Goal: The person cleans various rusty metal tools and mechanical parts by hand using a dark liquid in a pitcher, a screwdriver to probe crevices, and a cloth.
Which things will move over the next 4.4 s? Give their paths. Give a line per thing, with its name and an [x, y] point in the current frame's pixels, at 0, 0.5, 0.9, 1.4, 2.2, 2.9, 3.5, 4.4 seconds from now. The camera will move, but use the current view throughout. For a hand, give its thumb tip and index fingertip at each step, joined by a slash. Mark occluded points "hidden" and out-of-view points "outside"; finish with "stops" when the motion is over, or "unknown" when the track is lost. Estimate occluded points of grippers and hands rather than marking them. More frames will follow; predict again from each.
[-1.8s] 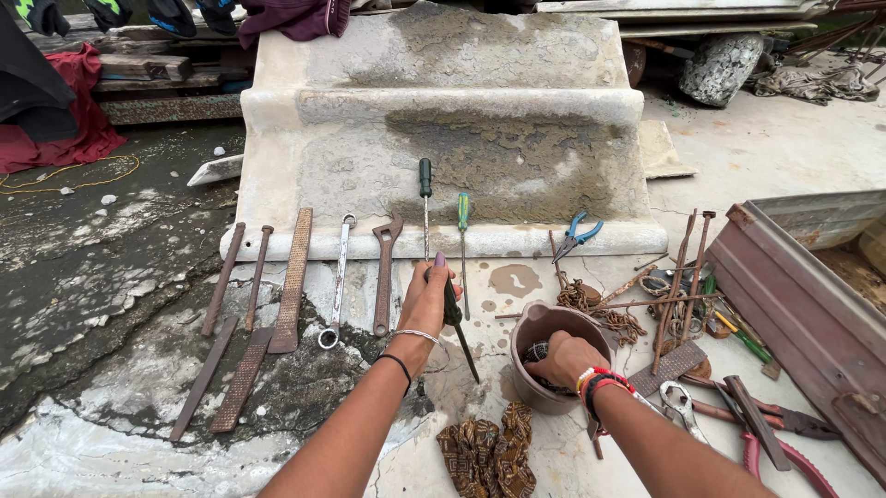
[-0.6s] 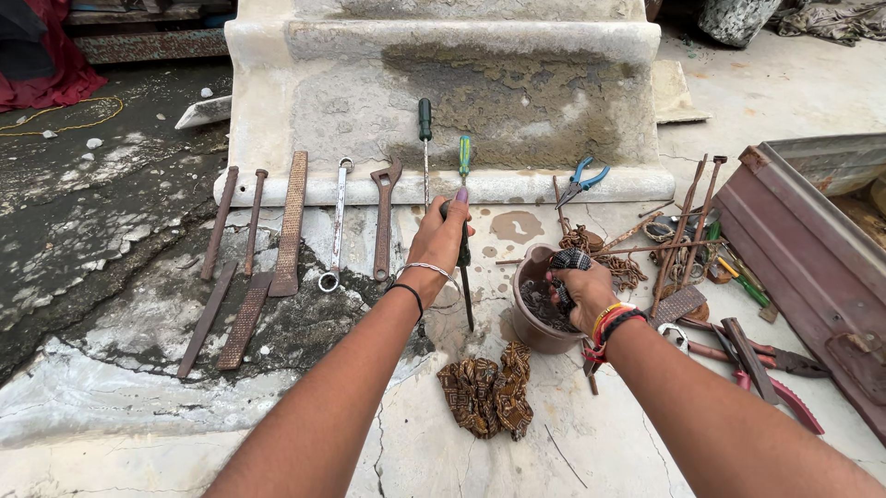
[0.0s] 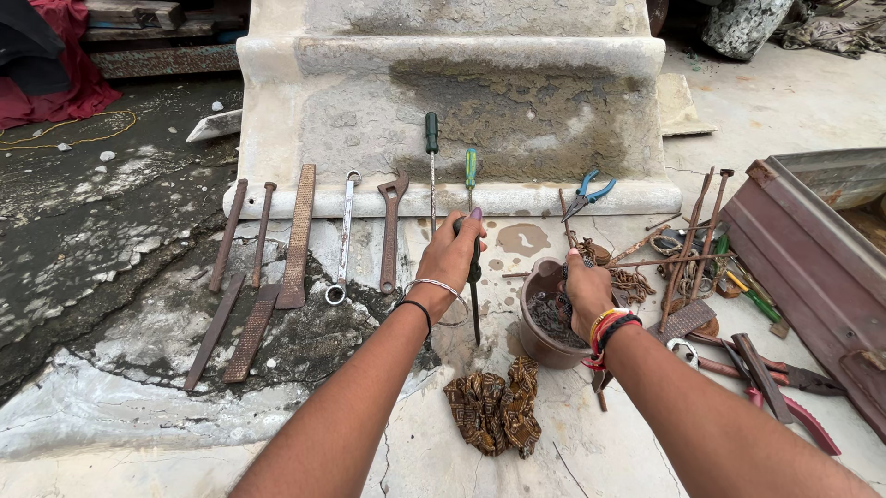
dark green screwdriver with dark shaft: [473, 278] [472, 278] [476, 277] [473, 277] [474, 275] [458, 273] [395, 257] [397, 277]
black patterned cloth: [572, 277] [572, 274] [559, 295] [577, 279] [590, 267] [578, 259] [410, 262] [463, 330]
left hand: [476, 213]/[480, 239] [474, 213]/[478, 241] [481, 216]/[484, 241] [477, 215]/[481, 243] [476, 210]/[481, 239] [454, 208]/[464, 231] [384, 220]/[385, 239] [365, 229]/[367, 240]
right hand: [573, 250]/[569, 274] [570, 254]/[563, 278] [556, 281]/[555, 280] [563, 270]/[561, 255] [580, 257]/[581, 275] [554, 256]/[592, 239] [401, 276]/[426, 235] [462, 328]/[459, 307]

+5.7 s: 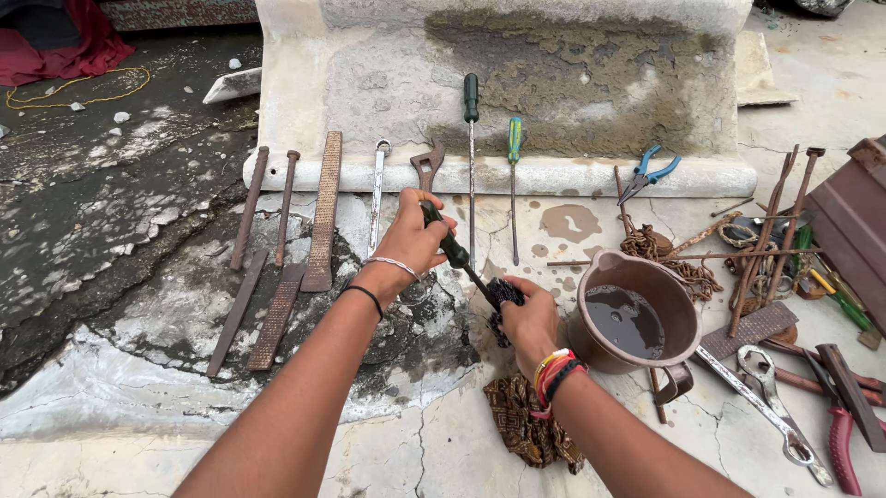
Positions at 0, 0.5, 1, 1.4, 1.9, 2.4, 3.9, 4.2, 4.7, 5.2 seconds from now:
dark green screwdriver with dark shaft: [461, 260] [465, 251] [467, 252] [458, 253] [455, 251] [461, 251] [484, 245] [471, 252] [471, 250] [506, 222]
black patterned cloth: [503, 303] [519, 313] [526, 314] [487, 283] [479, 270] [476, 265] [500, 278] [516, 323] [503, 300] [524, 218]
left hand: [449, 224]/[436, 208] [460, 209]/[437, 205] [459, 211]/[435, 208] [454, 210]/[431, 206] [449, 213]/[428, 211] [458, 211]/[435, 206] [485, 197]/[468, 190] [465, 202]/[449, 196] [468, 206]/[453, 202] [497, 193]/[507, 190]
right hand: [507, 306]/[507, 280] [520, 303]/[525, 288] [527, 312]/[526, 285] [492, 292]/[497, 265] [485, 274]/[487, 249] [481, 269]/[480, 243] [503, 277]/[515, 257] [525, 327]/[536, 302] [508, 312]/[515, 283] [519, 230]/[538, 189]

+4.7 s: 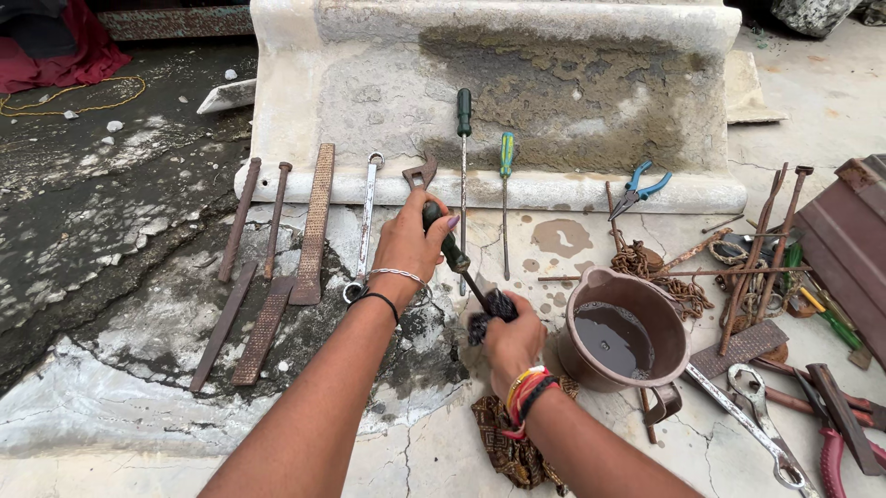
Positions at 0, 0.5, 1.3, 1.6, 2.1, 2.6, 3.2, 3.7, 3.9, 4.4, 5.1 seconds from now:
dark green screwdriver with dark shaft: [458, 263] [492, 235] [521, 295] [518, 291] [509, 296] [512, 293] [480, 257] [500, 278] [519, 292] [523, 290] [516, 268]
black patterned cloth: [491, 313] [509, 232] [527, 246] [521, 242] [504, 258] [506, 252] [486, 252] [504, 238] [523, 250] [526, 251] [522, 285]
left hand: [455, 219]/[441, 215] [484, 207]/[494, 204] [524, 230]/[522, 212] [518, 227]/[515, 210] [502, 230]/[501, 215] [504, 221]/[503, 206] [482, 231]/[482, 215] [507, 225]/[507, 195] [505, 216]/[523, 196] [520, 221]/[519, 201] [518, 217]/[512, 198]
right hand: [495, 324]/[503, 295] [504, 244]/[522, 204] [538, 218]/[538, 214] [536, 230]/[540, 215] [514, 224]/[514, 205] [521, 218]/[518, 206] [499, 232]/[496, 220] [518, 230]/[514, 219] [545, 227]/[541, 214] [540, 241]/[544, 230] [529, 273]/[533, 262]

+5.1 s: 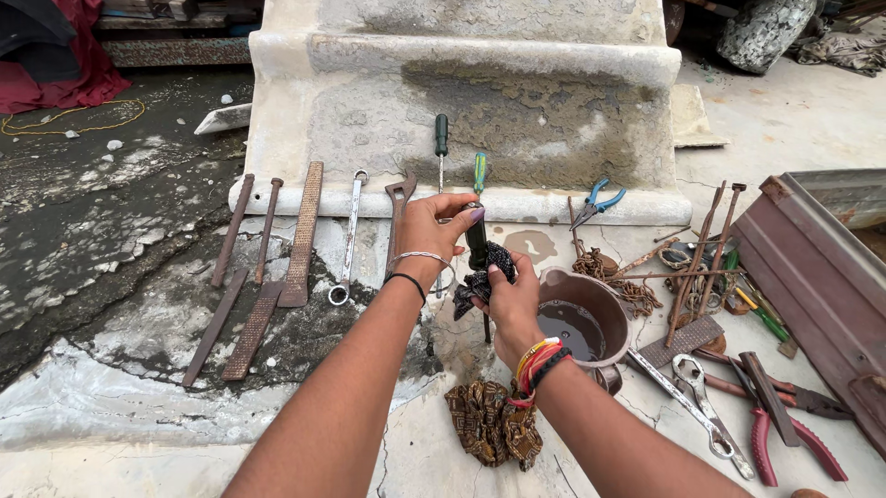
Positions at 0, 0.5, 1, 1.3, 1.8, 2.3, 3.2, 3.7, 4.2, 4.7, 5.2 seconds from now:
dark green screwdriver with dark shaft: [479, 259] [479, 269] [477, 265] [478, 257] [476, 240] [472, 235] [468, 230] [454, 234] [461, 240] [472, 260] [471, 270]
black patterned cloth: [486, 275] [477, 227] [470, 224] [475, 219] [487, 231] [483, 225] [476, 228] [460, 232] [464, 225] [469, 226] [471, 233]
left hand: [480, 214]/[475, 199] [470, 216]/[466, 203] [465, 210]/[461, 199] [473, 210]/[467, 200] [482, 211]/[476, 201] [476, 210]/[471, 200] [474, 206]/[472, 196] [454, 210]/[454, 198] [457, 206]/[455, 196] [465, 209]/[459, 198] [465, 211]/[470, 196]
right hand: [491, 264]/[495, 255] [490, 213]/[492, 207] [476, 210]/[481, 199] [491, 199]/[486, 194] [497, 226]/[506, 218] [489, 223]/[503, 214] [477, 229]/[492, 217] [469, 221]/[476, 209] [480, 211]/[484, 202] [484, 204]/[482, 202] [489, 213]/[483, 203]

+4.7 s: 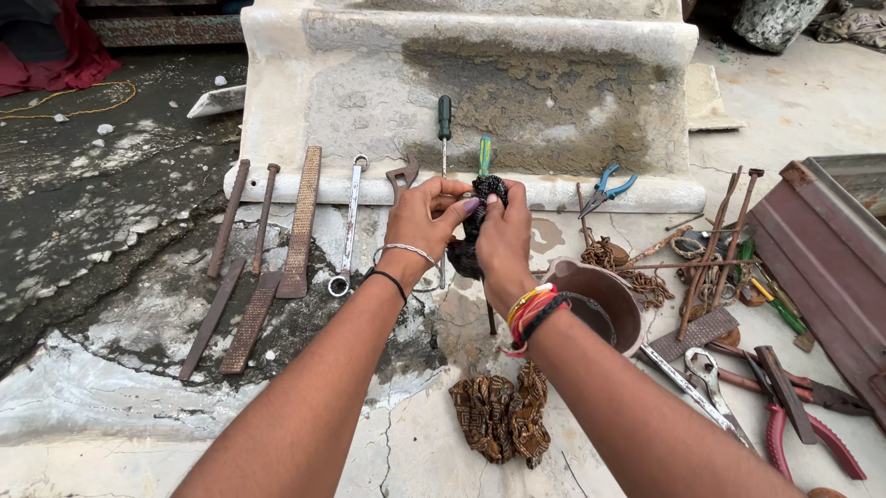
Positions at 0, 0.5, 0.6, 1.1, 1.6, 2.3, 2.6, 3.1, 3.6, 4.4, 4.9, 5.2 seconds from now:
dark green screwdriver with dark shaft: [480, 257] [479, 267] [468, 230] [471, 224] [482, 233] [479, 269] [479, 245] [467, 244] [452, 208] [473, 206] [461, 219] [455, 217]
black patterned cloth: [476, 221] [479, 228] [472, 233] [474, 233] [486, 263] [476, 214] [491, 289] [485, 263] [464, 204] [477, 226] [475, 247] [466, 224]
left hand: [473, 203]/[466, 192] [472, 205]/[478, 189] [471, 201]/[473, 188] [477, 194]/[472, 186] [481, 199]/[477, 187] [469, 200]/[464, 188] [474, 193]/[467, 185] [460, 197]/[468, 177] [446, 193]/[447, 172] [480, 186]/[478, 173] [457, 197]/[458, 184] [455, 200]/[449, 185]
right hand: [493, 197]/[490, 195] [498, 207]/[492, 197] [484, 220]/[490, 206] [488, 212]/[496, 199] [496, 250]/[504, 240] [483, 197]/[480, 184] [496, 270]/[499, 254] [490, 247]/[490, 233] [470, 184]/[473, 166] [488, 216]/[495, 201] [483, 231]/[484, 216] [478, 217]/[477, 198]

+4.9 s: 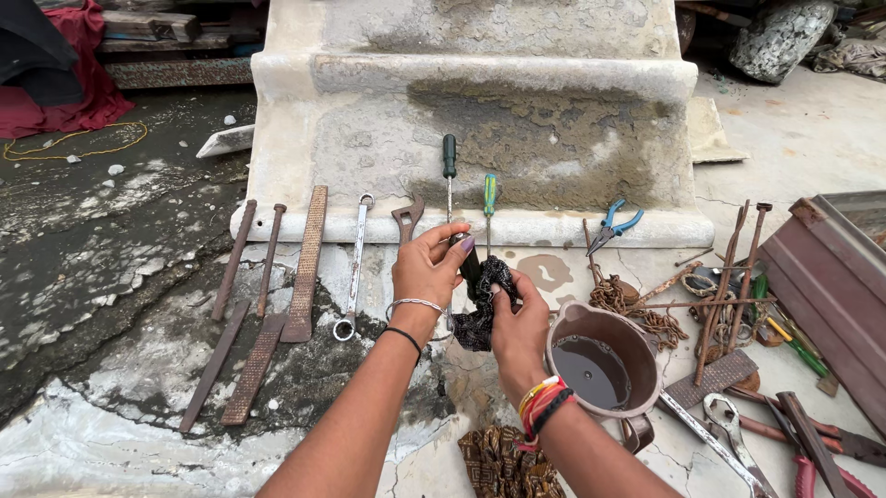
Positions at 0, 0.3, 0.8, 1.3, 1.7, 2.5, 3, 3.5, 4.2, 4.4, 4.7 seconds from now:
dark green screwdriver with dark shaft: [471, 270] [464, 267] [495, 295] [469, 287] [450, 284] [438, 288] [461, 277] [473, 279] [415, 310] [433, 305] [455, 277]
black patterned cloth: [485, 299] [475, 275] [501, 255] [472, 331] [455, 314] [474, 366] [464, 319] [472, 317] [445, 348] [487, 376] [461, 274]
left hand: [466, 247]/[467, 233] [464, 250]/[457, 234] [494, 239]/[491, 220] [458, 233]/[446, 227] [434, 231]/[421, 232] [422, 243]/[424, 229] [459, 231]/[456, 210] [477, 233]/[481, 213] [386, 276]/[395, 256] [414, 270]/[414, 243] [462, 256]/[463, 235]
right hand: [493, 282]/[494, 265] [488, 268]/[487, 247] [510, 262]/[513, 235] [485, 317]/[490, 294] [463, 307]/[473, 285] [480, 350]/[481, 333] [474, 309]/[484, 285] [481, 308]/[488, 290] [447, 346]/[458, 322] [489, 364]/[501, 339] [469, 278]/[483, 250]

